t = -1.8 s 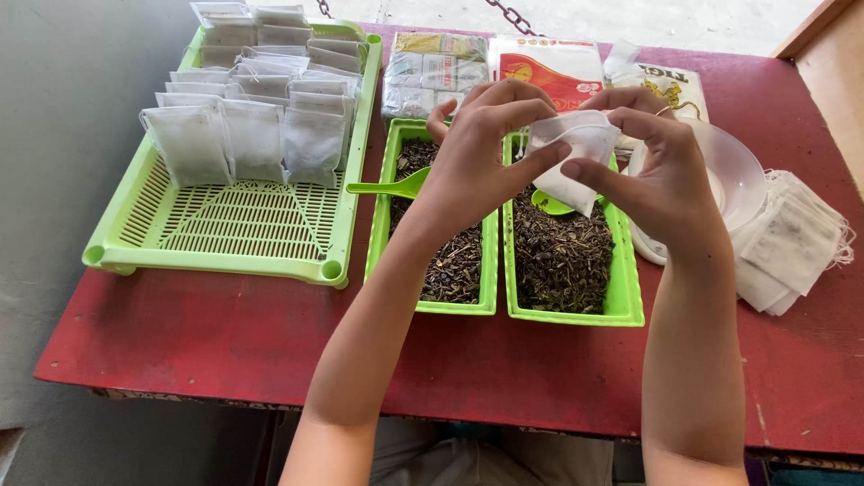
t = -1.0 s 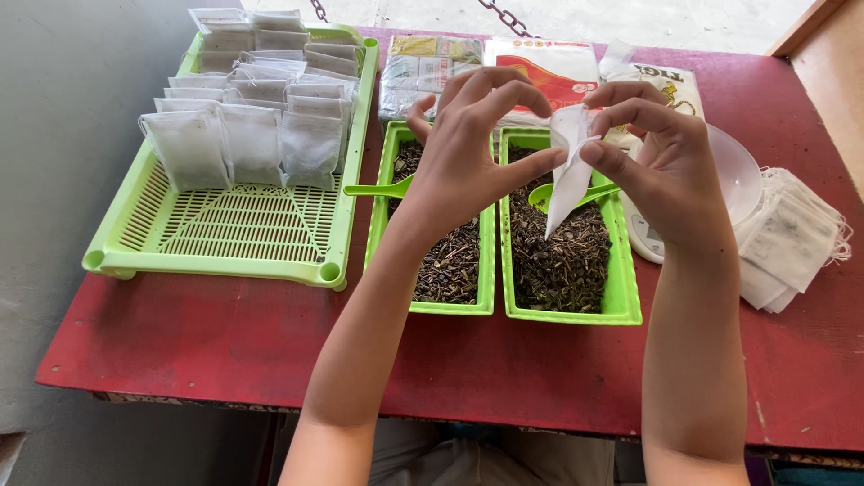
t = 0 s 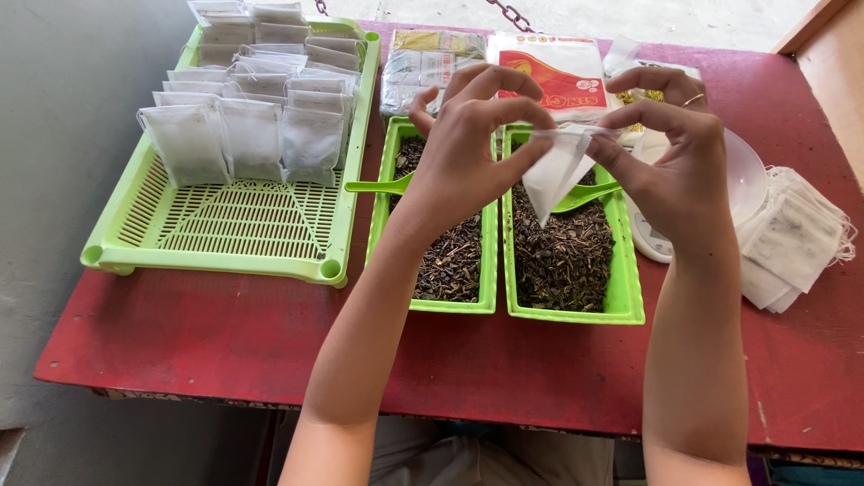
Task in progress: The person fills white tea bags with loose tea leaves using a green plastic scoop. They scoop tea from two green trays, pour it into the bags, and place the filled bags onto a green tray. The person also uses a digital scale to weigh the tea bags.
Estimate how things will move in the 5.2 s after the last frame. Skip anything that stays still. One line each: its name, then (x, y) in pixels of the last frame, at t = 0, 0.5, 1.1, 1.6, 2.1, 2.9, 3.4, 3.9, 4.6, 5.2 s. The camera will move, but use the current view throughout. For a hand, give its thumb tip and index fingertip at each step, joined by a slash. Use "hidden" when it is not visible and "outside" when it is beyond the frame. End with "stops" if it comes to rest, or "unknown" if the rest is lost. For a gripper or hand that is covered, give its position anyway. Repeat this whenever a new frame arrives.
white tea bag: (556, 167) (559, 159) (525, 157) (521, 161) (522, 165) (509, 196) (526, 183) (491, 163) (537, 132) (559, 141)
green plastic scoop: (581, 194) (581, 194) (584, 192) (584, 153) (578, 184) (626, 149) (618, 118) (617, 145) (578, 201) (578, 201)
left hand: (554, 143)/(548, 140) (558, 203)/(560, 175) (502, 195)/(497, 148) (500, 199)/(496, 151) (502, 204)/(493, 166) (487, 226)/(471, 203) (534, 236)/(509, 210) (485, 209)/(463, 187) (534, 178)/(503, 152) (551, 211)/(527, 167)
right hand: (580, 138)/(598, 132) (595, 153)/(612, 138) (619, 182)/(623, 177) (603, 141)/(614, 128) (590, 165)/(593, 167) (694, 115)/(692, 105) (698, 114)/(699, 103) (661, 109)/(676, 108) (560, 181)/(561, 157) (587, 149)/(588, 140)

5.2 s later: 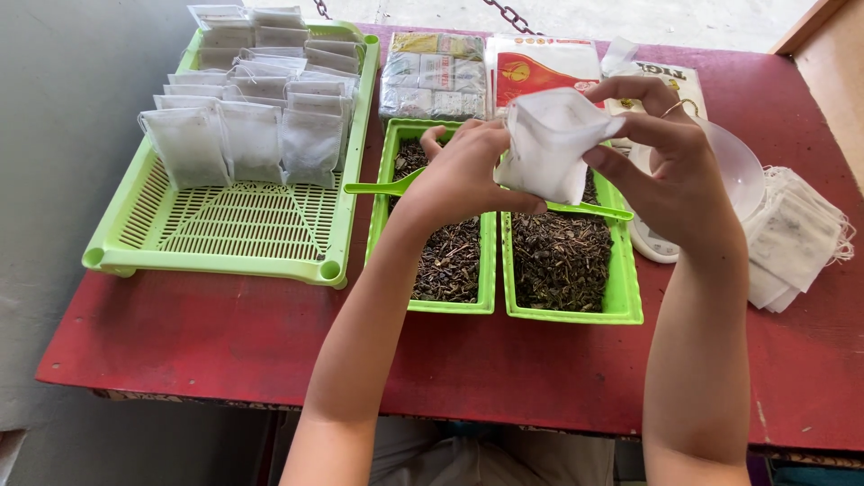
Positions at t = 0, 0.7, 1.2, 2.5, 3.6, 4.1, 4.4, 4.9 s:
white tea bag: (555, 143) (570, 99) (578, 76) (593, 110) (601, 121) (567, 142) (568, 151) (555, 165)
left hand: (548, 213)/(524, 169) (532, 159)/(527, 151) (535, 153)/(525, 149) (551, 193)/(543, 168) (559, 168)/(548, 163) (554, 156)/(537, 161) (567, 173)/(545, 126) (546, 145)/(537, 137)
right hand: (583, 152)/(583, 143) (593, 147)/(596, 123) (591, 143)/(594, 121) (591, 129)/(601, 109) (553, 172)/(565, 143) (578, 145)/(582, 140) (567, 146)/(577, 133) (618, 118)/(569, 116)

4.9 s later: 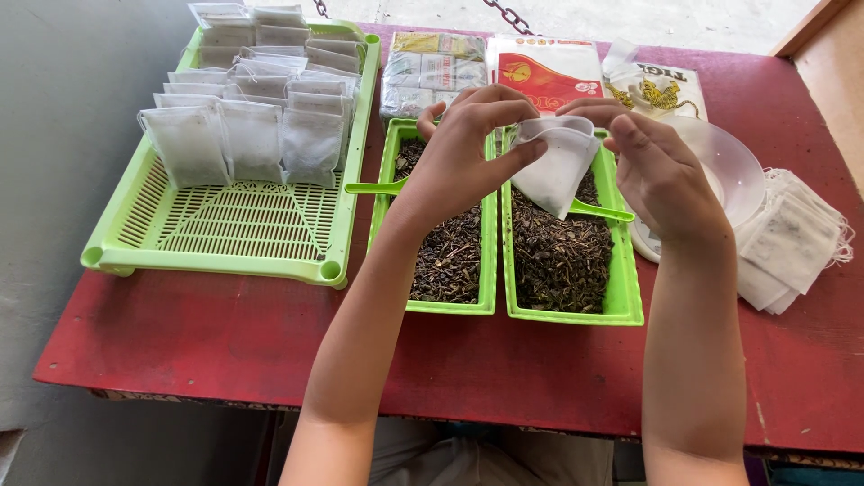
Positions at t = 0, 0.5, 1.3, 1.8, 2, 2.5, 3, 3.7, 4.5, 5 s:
white tea bag: (556, 165) (565, 159) (543, 176) (551, 170) (545, 166) (528, 158) (525, 158) (521, 161) (518, 171) (498, 178)
green plastic scoop: (582, 208) (582, 208) (582, 208) (582, 208) (582, 208) (573, 204) (582, 180) (582, 166) (596, 176) (634, 144)
left hand: (547, 145)/(538, 137) (554, 151)/(527, 130) (550, 148)/(544, 150) (564, 228)/(555, 177) (541, 209)/(526, 186) (510, 196)/(500, 153) (506, 193)/(497, 146) (500, 198)/(487, 162) (499, 209)/(482, 178) (474, 210)/(458, 186)
right hand: (620, 118)/(570, 116) (577, 145)/(591, 135) (569, 143)/(574, 133) (595, 153)/(606, 134) (612, 141)/(600, 122) (605, 228)/(598, 214) (592, 158)/(599, 156) (586, 150)/(586, 154) (620, 131)/(617, 145) (707, 91)/(688, 111)

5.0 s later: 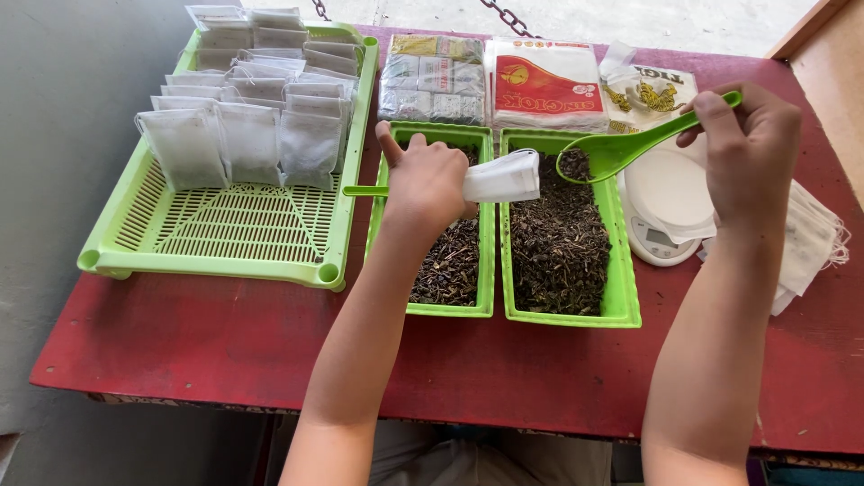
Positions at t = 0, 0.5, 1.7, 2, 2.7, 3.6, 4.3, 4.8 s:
white tea bag: (497, 180) (537, 172) (539, 127) (546, 141) (561, 117) (579, 105) (573, 128) (581, 151)
green plastic scoop: (632, 146) (613, 118) (571, 194) stops
left hand: (472, 211)/(457, 188) (537, 216)/(503, 207) (558, 164)/(533, 148) (562, 182)/(525, 147) (554, 179)/(533, 165) (552, 175)/(533, 133) (567, 163)/(549, 168) (581, 172)/(564, 132)
right hand: (704, 94)/(685, 113) (700, 99)/(689, 99) (562, 157)/(567, 121) (577, 141)/(583, 137) (601, 140)/(594, 110) (571, 155)/(579, 134) (575, 152)/(572, 138) (576, 148)/(588, 132)

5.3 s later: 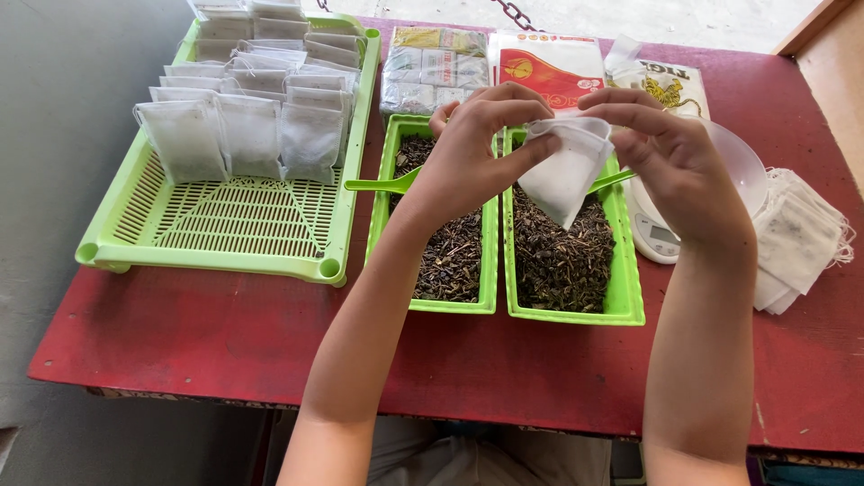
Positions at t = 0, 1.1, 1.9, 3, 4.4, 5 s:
white tea bag: (564, 169) (553, 164) (541, 150) (535, 158) (542, 180) (528, 122)
green plastic scoop: (599, 184) (599, 184) (581, 188) (577, 180) (635, 113) (586, 183)
left hand: (560, 144)/(556, 132) (562, 148)/(550, 118) (524, 205)/(516, 169) (517, 206)/(497, 171) (538, 232)/(517, 205) (536, 168)/(492, 139)
right hand: (611, 134)/(584, 116) (585, 138)/(599, 130) (623, 160)/(621, 158) (586, 154)/(596, 147) (741, 105)/(738, 107) (615, 141)/(636, 142)

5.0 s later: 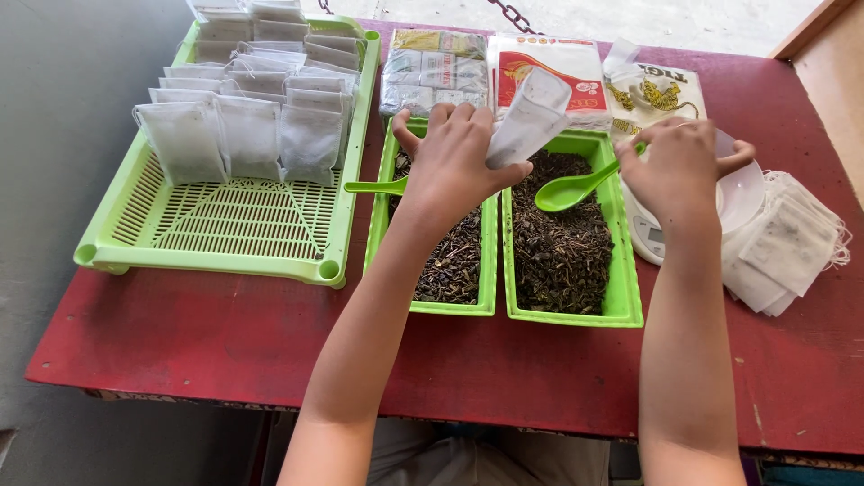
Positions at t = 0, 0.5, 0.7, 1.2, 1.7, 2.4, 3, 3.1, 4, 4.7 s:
white tea bag: (527, 124) (553, 129) (553, 126) (567, 123) (576, 107) (569, 117) (552, 147) (549, 144) (637, 127) (711, 144)
left hand: (535, 170)/(491, 141) (567, 176)/(514, 131) (560, 191)/(523, 134) (551, 165)/(538, 122) (551, 171)/(536, 153) (550, 174)/(531, 167) (538, 137)/(529, 134) (530, 132)/(522, 130) (610, 104)/(605, 107) (690, 119)/(687, 118)
right hand: (613, 143)/(633, 144) (546, 176)/(558, 125) (570, 142)/(573, 125) (593, 134)/(596, 106) (563, 162)/(567, 146) (559, 167)/(562, 146) (567, 138)/(563, 125) (573, 132)/(565, 146) (673, 120)/(685, 114) (751, 148)/(764, 143)

